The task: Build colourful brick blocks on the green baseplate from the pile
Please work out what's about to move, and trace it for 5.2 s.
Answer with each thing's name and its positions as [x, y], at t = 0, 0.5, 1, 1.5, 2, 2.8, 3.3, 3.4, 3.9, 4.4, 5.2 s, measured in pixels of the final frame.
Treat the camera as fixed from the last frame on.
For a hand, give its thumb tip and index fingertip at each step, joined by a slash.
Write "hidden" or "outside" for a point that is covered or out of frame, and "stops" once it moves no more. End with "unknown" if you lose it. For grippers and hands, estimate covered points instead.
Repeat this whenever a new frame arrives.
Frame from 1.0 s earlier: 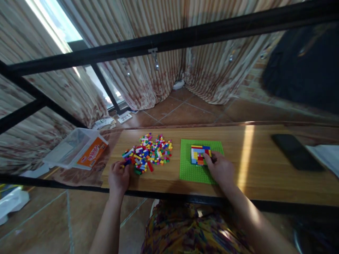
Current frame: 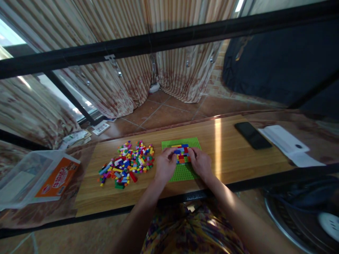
blue brick: [177, 152] [184, 154] hidden hidden hidden hidden [182, 155] stops
left hand: [174, 154]/[179, 149] [183, 159]/[188, 157] [184, 160]/[188, 158] [185, 161]/[189, 158] [185, 162]/[189, 159] [180, 170]/[182, 160] stops
right hand: [189, 149]/[188, 152] [189, 149]/[188, 152] [189, 149]/[188, 151] [189, 149]/[188, 152] [189, 150]/[188, 152] [183, 152]/[189, 151] [183, 152]/[189, 151] [184, 151]/[189, 151] stops

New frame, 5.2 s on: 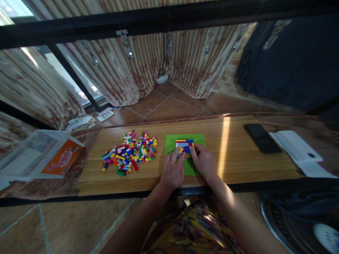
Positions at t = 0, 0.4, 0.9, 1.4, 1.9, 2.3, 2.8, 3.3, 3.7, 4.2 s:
long red brick: [136, 166] [136, 166] [136, 166] [136, 166] [136, 166] [136, 166] [135, 167] [147, 163] [182, 152] [185, 153]
left hand: [182, 164]/[186, 153] [182, 164]/[186, 154] [182, 164]/[185, 153] [182, 164]/[186, 153] [182, 165]/[186, 154] [163, 164]/[164, 155] [136, 168]/[134, 165] [145, 168]/[146, 162] [182, 157]/[183, 153] [183, 157]/[184, 153]

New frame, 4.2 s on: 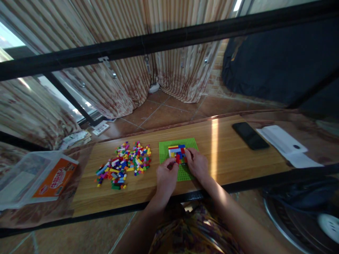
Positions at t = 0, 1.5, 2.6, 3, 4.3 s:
long red brick: [178, 159] [185, 155] [186, 158] [186, 157] [184, 163]
left hand: [176, 163]/[178, 159] [172, 168]/[172, 161] [172, 169]/[173, 161] [171, 169]/[173, 161] [180, 165]/[182, 164]
right hand: [186, 150]/[184, 152] [187, 162]/[186, 159] [185, 167]/[187, 159] [187, 163]/[189, 163] [188, 163]/[185, 165]

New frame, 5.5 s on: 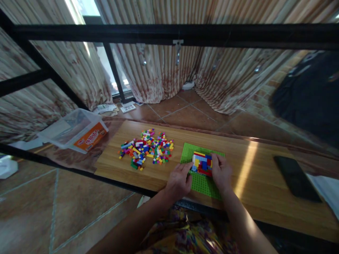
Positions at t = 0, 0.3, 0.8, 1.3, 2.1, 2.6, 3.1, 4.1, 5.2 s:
dark green brick: [134, 166] [134, 166] [134, 165] [169, 163] [200, 162] [201, 162] stops
left hand: [190, 177]/[194, 164] [174, 173]/[177, 164] [136, 169]/[132, 162] [169, 167]/[169, 158] [196, 167]/[203, 160] [196, 165]/[204, 159] [196, 164]/[202, 156] [200, 160]/[196, 150] [196, 163]/[194, 152]

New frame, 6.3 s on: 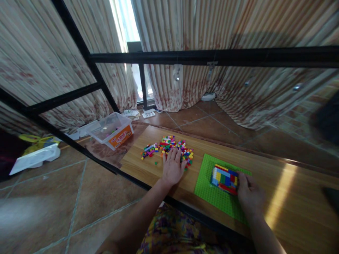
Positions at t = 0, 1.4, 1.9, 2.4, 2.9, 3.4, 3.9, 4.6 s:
light blue brick: hidden hidden hidden [168, 161] [164, 156] [175, 157] [197, 176] [234, 185]
left hand: [185, 161]/[182, 151] [150, 148]/[147, 144] [163, 156]/[164, 152] [170, 162]/[170, 155] [169, 158]/[167, 154] [179, 160]/[175, 154] [197, 180]/[200, 173] [231, 188]/[240, 184]
right hand: [241, 175]/[235, 175] [239, 176]/[235, 174] [239, 175]/[235, 173] [240, 175]/[235, 173] [249, 172]/[239, 173] [248, 172]/[238, 173] [246, 172]/[237, 172] [244, 171]/[236, 172]

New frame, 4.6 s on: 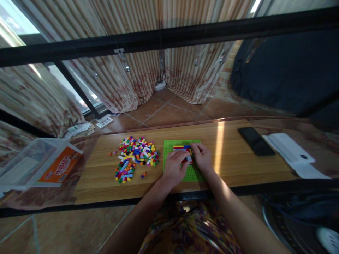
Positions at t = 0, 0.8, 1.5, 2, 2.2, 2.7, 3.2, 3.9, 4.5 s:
right hand: [193, 144]/[190, 147] [193, 145]/[190, 146] [193, 146]/[190, 146] [194, 157]/[191, 155] [192, 157]/[191, 154] [191, 157]/[190, 155] [191, 158]/[190, 156] [193, 157]/[192, 155] [193, 156]/[193, 155]

